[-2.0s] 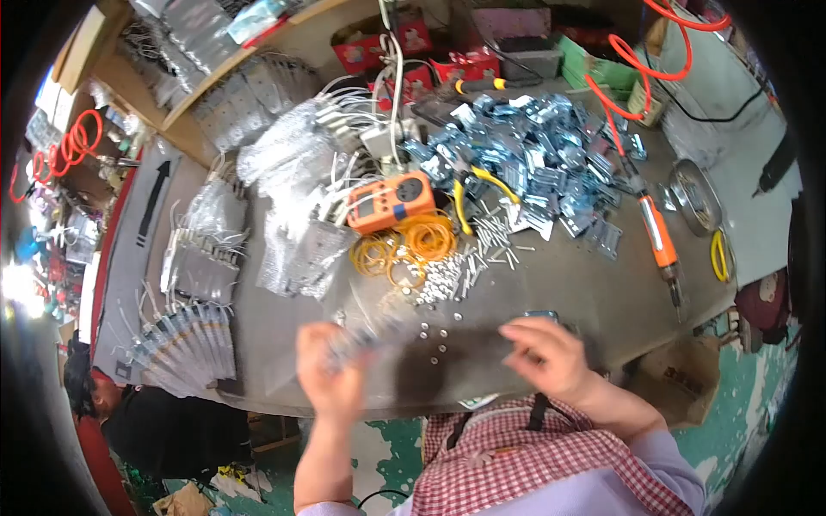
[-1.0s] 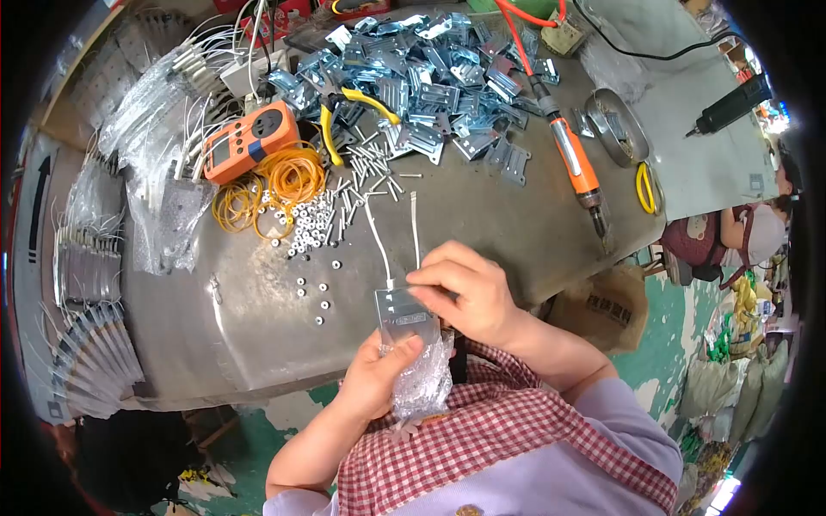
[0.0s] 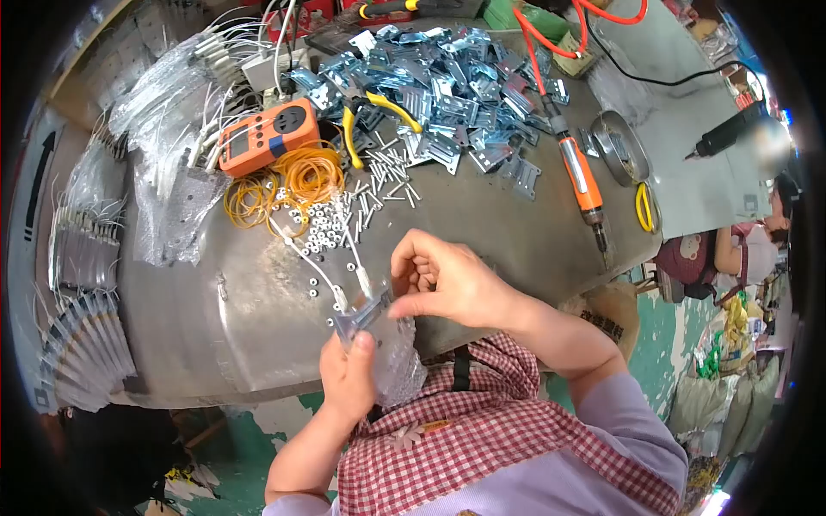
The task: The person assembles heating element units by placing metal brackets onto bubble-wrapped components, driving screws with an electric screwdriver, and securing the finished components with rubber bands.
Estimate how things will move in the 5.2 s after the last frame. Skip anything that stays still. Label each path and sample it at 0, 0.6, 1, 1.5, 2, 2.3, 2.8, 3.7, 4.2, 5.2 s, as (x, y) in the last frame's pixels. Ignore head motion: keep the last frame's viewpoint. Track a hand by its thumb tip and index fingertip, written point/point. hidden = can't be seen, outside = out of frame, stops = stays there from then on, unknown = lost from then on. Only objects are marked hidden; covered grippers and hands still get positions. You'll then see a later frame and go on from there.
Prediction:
bubble-wrapped heating element: (385, 351) (370, 344) (448, 338) (535, 236) (504, 302) (471, 333) (431, 358) (432, 359) (439, 363) (437, 354)
orange electric screwdriver: (580, 175) (580, 175) (580, 175) (580, 175) (580, 175) (580, 175) (580, 175) (569, 245) (557, 274) (549, 277)
metal bracket: (363, 313) (333, 287) (404, 252) (527, 160) (487, 209) (460, 240) (415, 292) (421, 307) stops
metal bracket: hidden hidden hidden hidden (467, 231) (433, 273) (405, 296) (412, 308) stops
left hand: (362, 329)/(372, 301) (335, 306)/(349, 285) (401, 289)/(416, 257) (452, 142)/(462, 127) (439, 227)/(440, 218) (406, 263)/(405, 250) (424, 323)/(400, 323) (429, 338)/(405, 340) (427, 341)/(407, 336) (386, 306)/(377, 295)
right hand: (391, 308)/(400, 281) (365, 292)/(356, 279) (412, 301)/(407, 272) (535, 223)/(531, 178) (502, 293)/(464, 237) (468, 334)/(434, 269) (532, 241)/(552, 193) (574, 249)/(547, 209) (570, 266)/(550, 243) (565, 270)/(544, 244)

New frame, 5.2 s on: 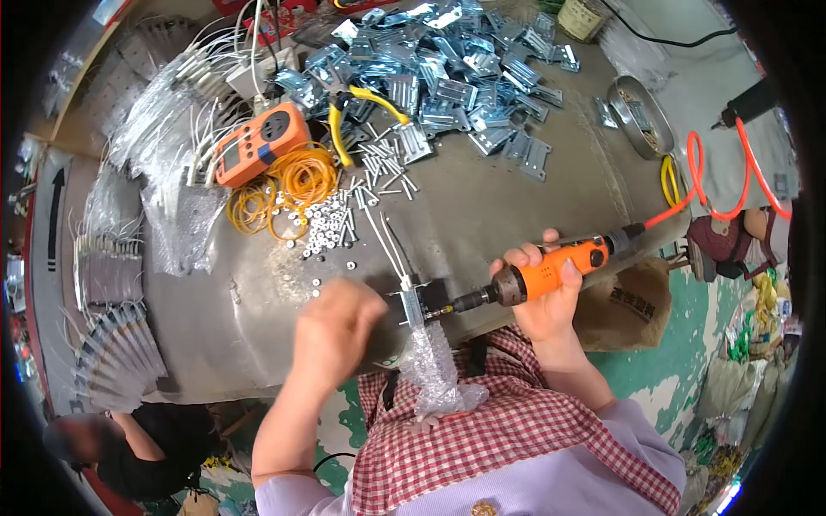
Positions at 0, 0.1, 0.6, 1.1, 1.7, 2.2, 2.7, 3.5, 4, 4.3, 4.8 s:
bubble-wrapped heating element: (431, 355) (431, 355) (431, 355) (431, 355) (429, 355) (426, 359) (430, 358) (424, 365) (424, 348) (417, 279) (414, 267)
orange electric screwdriver: (558, 270) (557, 268) (560, 267) (557, 268) (558, 269) (552, 267) (554, 261) (550, 268) (575, 268) (570, 273) (574, 275)
metal bracket: (416, 306) (416, 306) (416, 306) (416, 306) (411, 308) (404, 313) (408, 311) (395, 313) (393, 311) (434, 330) (432, 329)
metal bracket: (408, 308) (408, 308) (408, 308) (408, 308) (401, 311) (396, 315) (400, 314) hidden hidden (425, 333) (424, 332)
left hand: (380, 306)/(371, 296) (335, 272)/(331, 264) (303, 295)/(309, 274) (373, 329)/(372, 321) (391, 333)/(387, 326) (418, 346)/(392, 327) (431, 345)/(405, 330) (411, 355)/(392, 335) (423, 363)/(385, 316) (411, 330)/(412, 305) (340, 269)/(346, 250)
right hand: (572, 264)/(551, 233) (573, 265)/(551, 234) (572, 265)/(550, 234) (566, 264)/(545, 233) (563, 266)/(540, 240) (559, 265)/(537, 236) (559, 263)/(540, 233) (549, 268)/(535, 233) (587, 267)/(565, 221) (590, 265)/(569, 230) (578, 270)/(561, 239)

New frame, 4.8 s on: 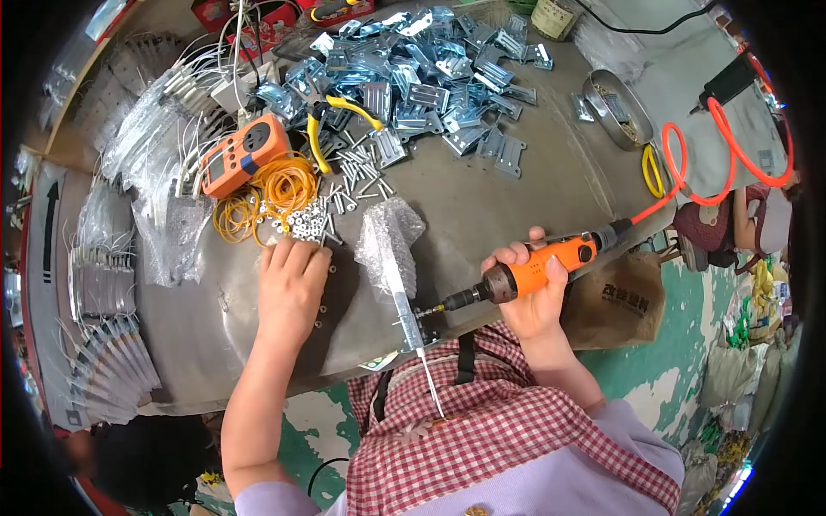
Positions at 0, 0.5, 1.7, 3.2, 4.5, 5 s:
bubble-wrapped heating element: (392, 268) (392, 268) (390, 268) (382, 243) (343, 231) (370, 282)
orange electric screwdriver: (550, 263) (546, 267) (544, 269) (582, 142) stops
metal bracket: (412, 324) (412, 324) (413, 330) (430, 320) (422, 246) (466, 269)
yellow rubber band: hidden hidden hidden hidden (393, 332) (315, 351)
left hand: (320, 272)/(325, 253) (346, 310)/(348, 298) (415, 342)/(389, 330) (422, 299)/(411, 268) (424, 372)/(445, 325) (239, 328)/(360, 262)
right hand: (557, 260)/(537, 231) (558, 259)/(535, 232) (553, 265)/(533, 241) (435, 311)/(450, 231) (402, 254)/(406, 210) (453, 276)/(447, 225)

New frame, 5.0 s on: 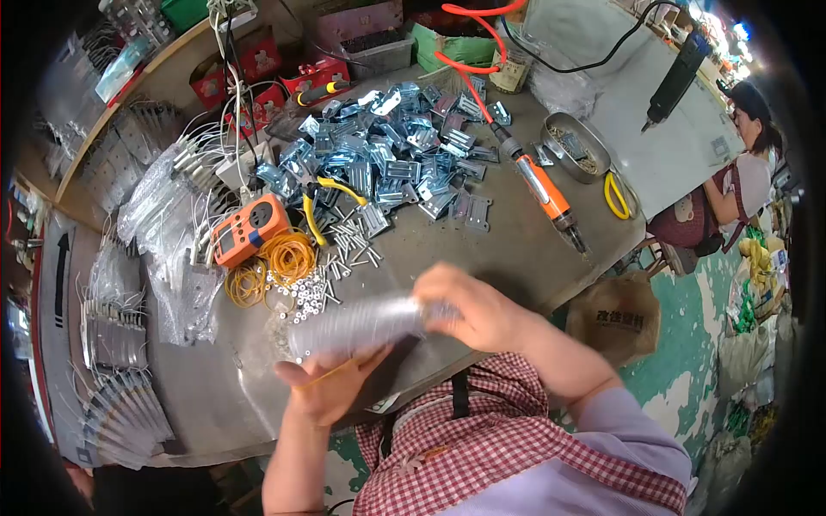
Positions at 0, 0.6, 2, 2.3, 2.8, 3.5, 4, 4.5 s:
bubble-wrapped heating element: (365, 325) (279, 356) (186, 430) stops
bubble-wrapped heating element: (200, 302) (200, 302) (376, 371) (372, 354) (389, 395) (339, 399) (341, 400) (340, 393)
metal bracket: (439, 311) hidden (172, 402) stops
metal bracket: hidden hidden hidden hidden (405, 313) (312, 357) (313, 360) (308, 347)
yellow rubber band: (329, 372) hidden (176, 412) stops
left hand: (262, 371)/(357, 316) (286, 378)/(249, 342) (386, 372)/(362, 353) (373, 348)/(362, 310) (374, 359)/(391, 343) (305, 367)/(340, 357) (313, 374)/(327, 360) (303, 361)/(329, 345)
right hand: (431, 318)/(422, 279) (354, 265)/(348, 247) (399, 368)/(374, 345) (414, 230)/(424, 220) (419, 304)/(419, 293) (333, 303)/(339, 292) (347, 361)/(337, 353) (357, 268)/(351, 258)

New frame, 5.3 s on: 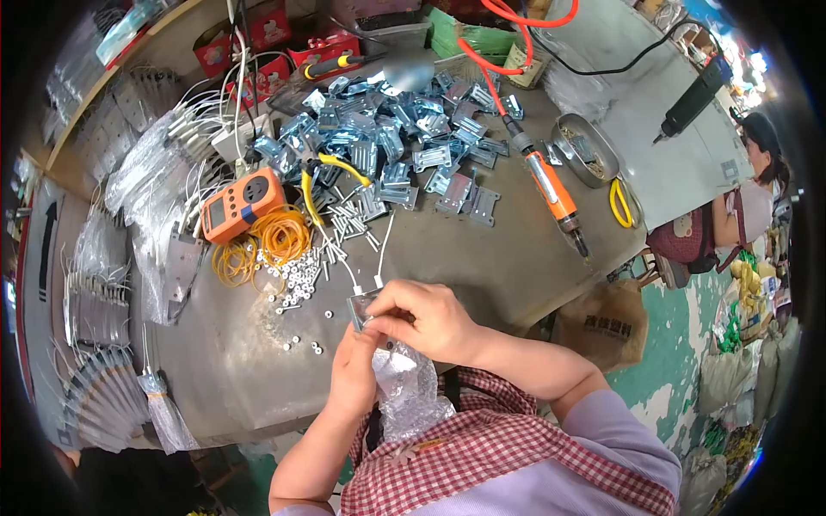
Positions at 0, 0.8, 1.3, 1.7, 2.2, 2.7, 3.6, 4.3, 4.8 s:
bubble-wrapped heating element: (400, 372) (480, 276) (469, 321) (458, 359) (435, 377) (427, 383) (404, 394) stops
orange electric screwdriver: (550, 186) (550, 186) (550, 186) (550, 186) (550, 186) (550, 186) (550, 186) (530, 274) (518, 286)
metal bracket: (366, 307) (476, 203) hidden hidden hidden hidden (384, 332) (390, 337) (385, 343)
metal bracket: hidden hidden hidden (426, 302) (385, 336) (366, 339) (373, 336) (380, 340) (377, 343)
left hand: (373, 330)/(383, 317) (407, 184)/(394, 172) unknown
right hand: (377, 322)/(377, 310) (487, 274)/(504, 218) unknown

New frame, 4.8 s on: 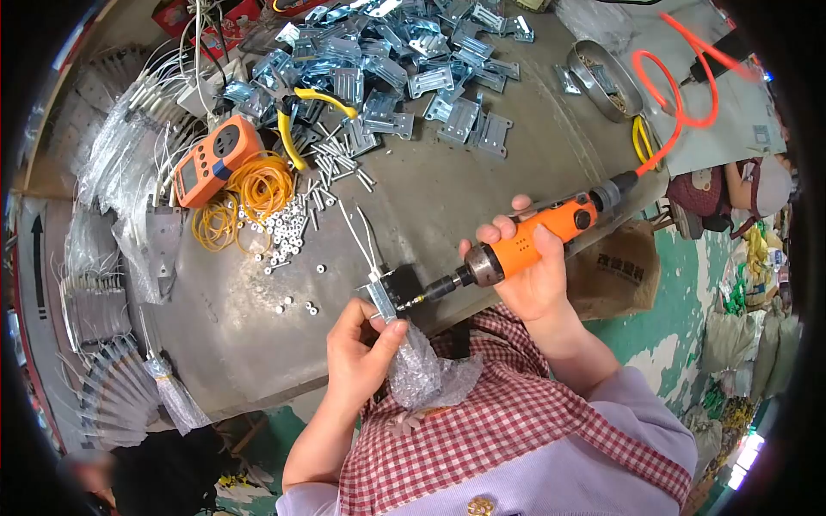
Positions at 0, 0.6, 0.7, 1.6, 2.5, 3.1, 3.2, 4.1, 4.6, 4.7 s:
bubble-wrapped heating element: (410, 357) (412, 356) (410, 361) (400, 349) (415, 345) (428, 338) (418, 353) (414, 362) (413, 354) (413, 354)
orange electric screwdriver: (539, 235) (533, 240) (530, 237) (528, 223) (518, 174) (518, 174) (518, 174) (528, 214) (542, 232) (533, 235)
metal bracket: (386, 298) (382, 305) (384, 305) (349, 309) (371, 283) (392, 274) (388, 287) (387, 303) stops
metal bracket: (376, 301) (373, 309) (372, 309) hidden (358, 300) (364, 294) (374, 296) (375, 309) stops
left hand: (401, 323)/(381, 328) (405, 333)/(373, 324) (406, 339)/(373, 320) (308, 320)/(305, 308) (351, 334)/(322, 293) (382, 312)/(346, 299) (388, 314)/(367, 313) (370, 322)/(372, 330) (379, 316)/(377, 324) (378, 316)/(376, 325)
right hand: (547, 231)/(521, 202) (542, 240)/(515, 206) (545, 243)/(517, 207) (530, 216)/(509, 187) (406, 355)/(379, 290) (427, 353)/(402, 282) (418, 360)/(401, 290) (523, 225)/(495, 186) (550, 234)/(526, 199) (539, 235)/(517, 204)

